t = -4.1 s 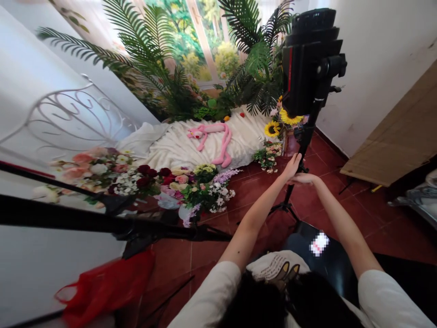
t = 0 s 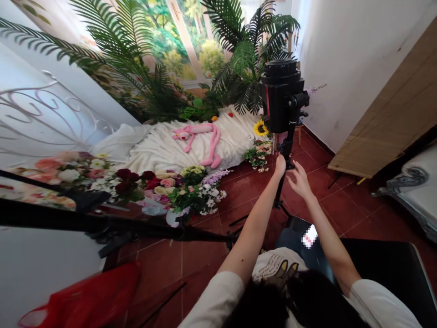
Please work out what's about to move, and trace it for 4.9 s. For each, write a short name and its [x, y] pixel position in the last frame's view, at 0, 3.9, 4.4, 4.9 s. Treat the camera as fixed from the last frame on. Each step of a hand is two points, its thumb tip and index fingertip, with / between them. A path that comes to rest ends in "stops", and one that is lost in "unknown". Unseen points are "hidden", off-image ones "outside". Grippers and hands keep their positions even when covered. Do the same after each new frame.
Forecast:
black light stand with dome reflector lamp: [116, 224] [116, 224] [116, 224] [127, 226]
left hand: [283, 151]/[290, 154] [259, 210]/[263, 213] [186, 258]/[195, 253] [162, 236]/[171, 226]
right hand: [288, 177]/[286, 173] [287, 174]/[284, 181] [239, 202]/[238, 208] [186, 222]/[189, 227]

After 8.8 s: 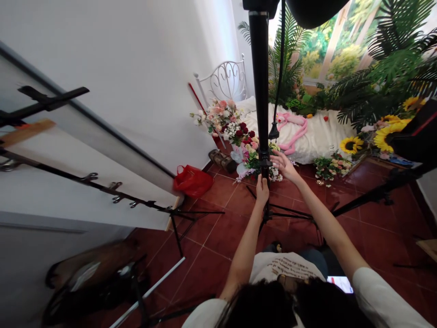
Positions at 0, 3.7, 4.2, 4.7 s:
black light stand with dome reflector lamp: [264, 153] [266, 164] stops
right hand: [275, 162]/[271, 153] [271, 181]/[268, 175] [273, 175]/[267, 170] [269, 171]/[267, 175]

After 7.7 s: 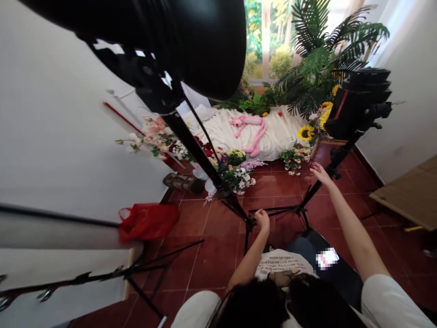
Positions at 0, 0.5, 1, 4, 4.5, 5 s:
black light stand with red-striped studio light: [339, 157] [339, 154] [338, 155] [340, 154] [340, 154] [347, 148]
left hand: [262, 211]/[263, 209] [331, 163]/[331, 158] [339, 160]/[337, 163] [335, 164]/[335, 162] [337, 168]/[336, 162] unknown
right hand: [311, 168]/[312, 163] [321, 180]/[320, 182] [336, 179]/[328, 181] [334, 169]/[340, 163] [328, 159]/[334, 159] [334, 151]/[340, 152]

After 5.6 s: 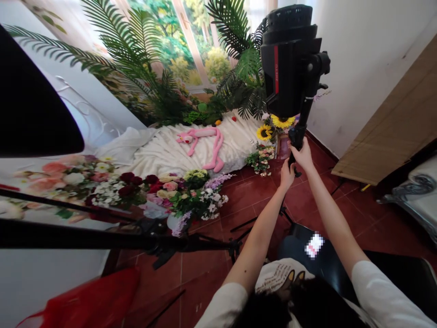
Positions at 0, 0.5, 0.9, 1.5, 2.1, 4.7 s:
left hand: [293, 162]/[292, 158] [293, 162]/[293, 158] [293, 162]/[293, 158] [294, 162]/[293, 158] [294, 162]/[292, 157] [206, 258]/[191, 255]
right hand: [288, 142]/[294, 138] [296, 183]/[294, 179] [302, 178]/[297, 174] [296, 176]/[299, 170] [298, 172]/[299, 177] [299, 172]/[294, 180]

